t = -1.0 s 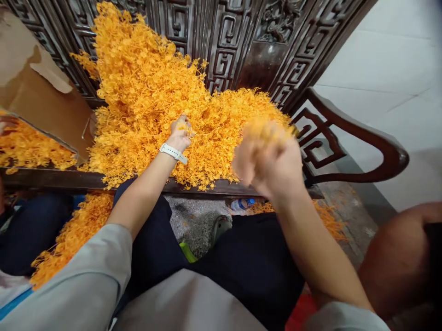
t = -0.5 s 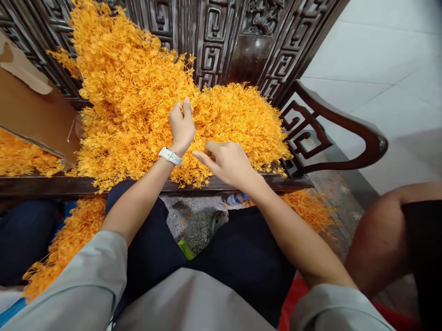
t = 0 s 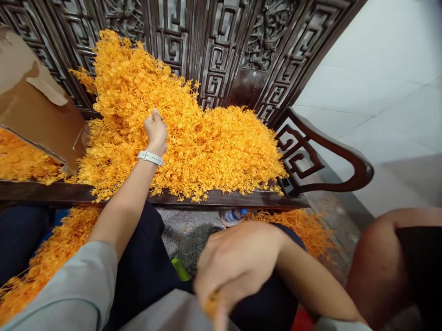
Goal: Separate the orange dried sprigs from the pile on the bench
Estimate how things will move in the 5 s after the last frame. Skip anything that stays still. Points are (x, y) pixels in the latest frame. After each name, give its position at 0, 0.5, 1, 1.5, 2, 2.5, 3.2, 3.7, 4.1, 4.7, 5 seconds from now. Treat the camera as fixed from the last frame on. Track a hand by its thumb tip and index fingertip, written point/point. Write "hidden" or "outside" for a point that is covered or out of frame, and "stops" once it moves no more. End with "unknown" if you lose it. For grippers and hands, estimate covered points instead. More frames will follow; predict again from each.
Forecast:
orange dried sprig: (160, 118) (216, 138) (219, 144) (224, 158) (199, 253) (277, 249) hidden hidden hidden hidden hidden
orange dried sprig: hidden hidden hidden hidden hidden hidden hidden hidden (207, 136) (204, 135) (178, 126)
left hand: (159, 99)/(166, 115) (216, 124)/(221, 125) (217, 152)/(221, 129) (202, 141)/(207, 134) (215, 155)/(217, 140) (225, 166)/(228, 153) (208, 158)/(208, 151) (191, 149)/(193, 145) (197, 150)/(196, 145) (200, 135)/(196, 139) (177, 116)/(168, 125)
right hand: (220, 323)/(222, 286) (226, 144)/(225, 147) (225, 147)/(231, 157) (247, 160)/(244, 164) (240, 252)/(233, 247) (287, 238)/(278, 241) (277, 210)/(276, 212) (214, 143)/(215, 134) (218, 132)/(220, 135) (212, 135)/(219, 141) unknown

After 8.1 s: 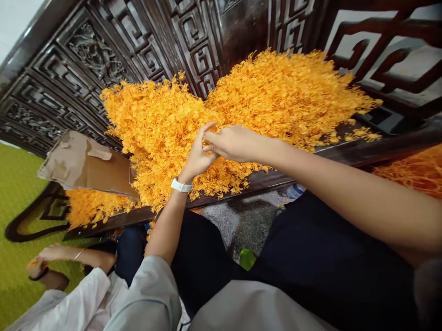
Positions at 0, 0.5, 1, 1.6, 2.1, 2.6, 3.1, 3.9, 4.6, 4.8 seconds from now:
orange dried sprig: (207, 140) (221, 140) (227, 133) (237, 137) (221, 133) (213, 126) (222, 126) (210, 135) (205, 132) (204, 138)
left hand: (222, 144)/(217, 125) (217, 141)/(205, 151) (234, 143)/(229, 141) (239, 140)/(238, 141) (219, 136)/(219, 136) (208, 135)/(206, 133) (219, 131)/(221, 128) (207, 127)/(210, 137) (202, 125)/(205, 125) (207, 128)/(207, 135)
right hand: (208, 148)/(209, 146) (245, 140)/(252, 136) (221, 126)/(242, 135) (254, 97)/(254, 108) (239, 88)/(238, 104) (241, 94)/(258, 104) (222, 121)/(225, 123) (210, 140)/(222, 145) (203, 142)/(215, 139) (205, 148)/(212, 153)

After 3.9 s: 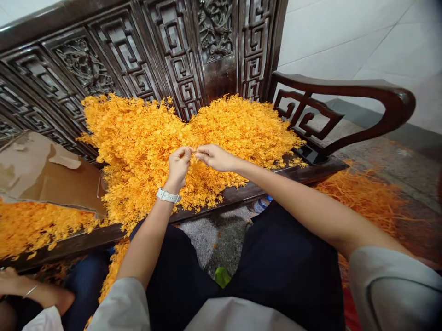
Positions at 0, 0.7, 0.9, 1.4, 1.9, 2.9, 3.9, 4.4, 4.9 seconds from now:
orange dried sprig: (193, 153) (190, 149) (188, 155) (205, 157) (180, 143) (198, 148) (201, 158) (207, 165) (199, 156)
left hand: (192, 146)/(193, 154) (188, 144)/(189, 144) (191, 146)/(191, 153) (207, 148)/(203, 155) (173, 134)/(184, 147) (192, 150)/(192, 148) (208, 143)/(206, 140) (207, 155)/(204, 173) (202, 158)/(200, 169)
right hand: (193, 157)/(203, 162) (187, 157)/(198, 157) (188, 163)/(195, 168) (206, 174)/(225, 164) (230, 168)/(223, 173) (202, 142)/(209, 143) (208, 194)/(209, 195) (212, 174)/(217, 174) (200, 159)/(210, 157)

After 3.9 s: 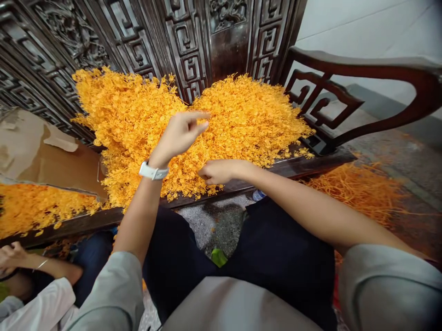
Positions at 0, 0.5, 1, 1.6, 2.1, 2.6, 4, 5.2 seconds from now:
orange dried sprig: (204, 143) (210, 150) (202, 140) (196, 134) (195, 140) (195, 138) (143, 141) (195, 141)
left hand: (214, 125)/(212, 122) (210, 140)/(207, 159) (205, 143)/(203, 154) (189, 139)/(193, 142) (194, 140)/(192, 152) (184, 136)/(186, 145) (112, 124)/(122, 136) (186, 140)/(181, 154)
right hand: (209, 181)/(210, 182) (215, 160)/(221, 161) (204, 144)/(214, 142) (224, 106)/(228, 109) (194, 159)/(195, 145) (206, 128)/(212, 131) (238, 106)/(242, 112) (228, 140)/(235, 142)

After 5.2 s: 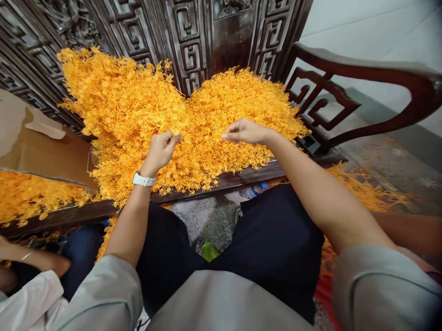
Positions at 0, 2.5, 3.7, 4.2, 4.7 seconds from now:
orange dried sprig: (190, 135) hidden hidden hidden (195, 145)

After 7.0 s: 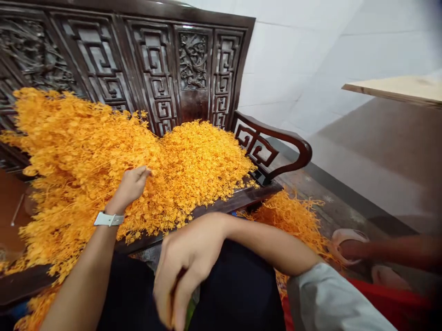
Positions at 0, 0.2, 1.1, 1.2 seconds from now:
left hand: (150, 172)/(148, 182) (153, 166)/(152, 181) (144, 159)/(154, 169) (152, 162)/(163, 167)
right hand: (183, 304)/(179, 296) (193, 146)/(163, 168) (187, 173)/(171, 183) (183, 155)/(171, 158)

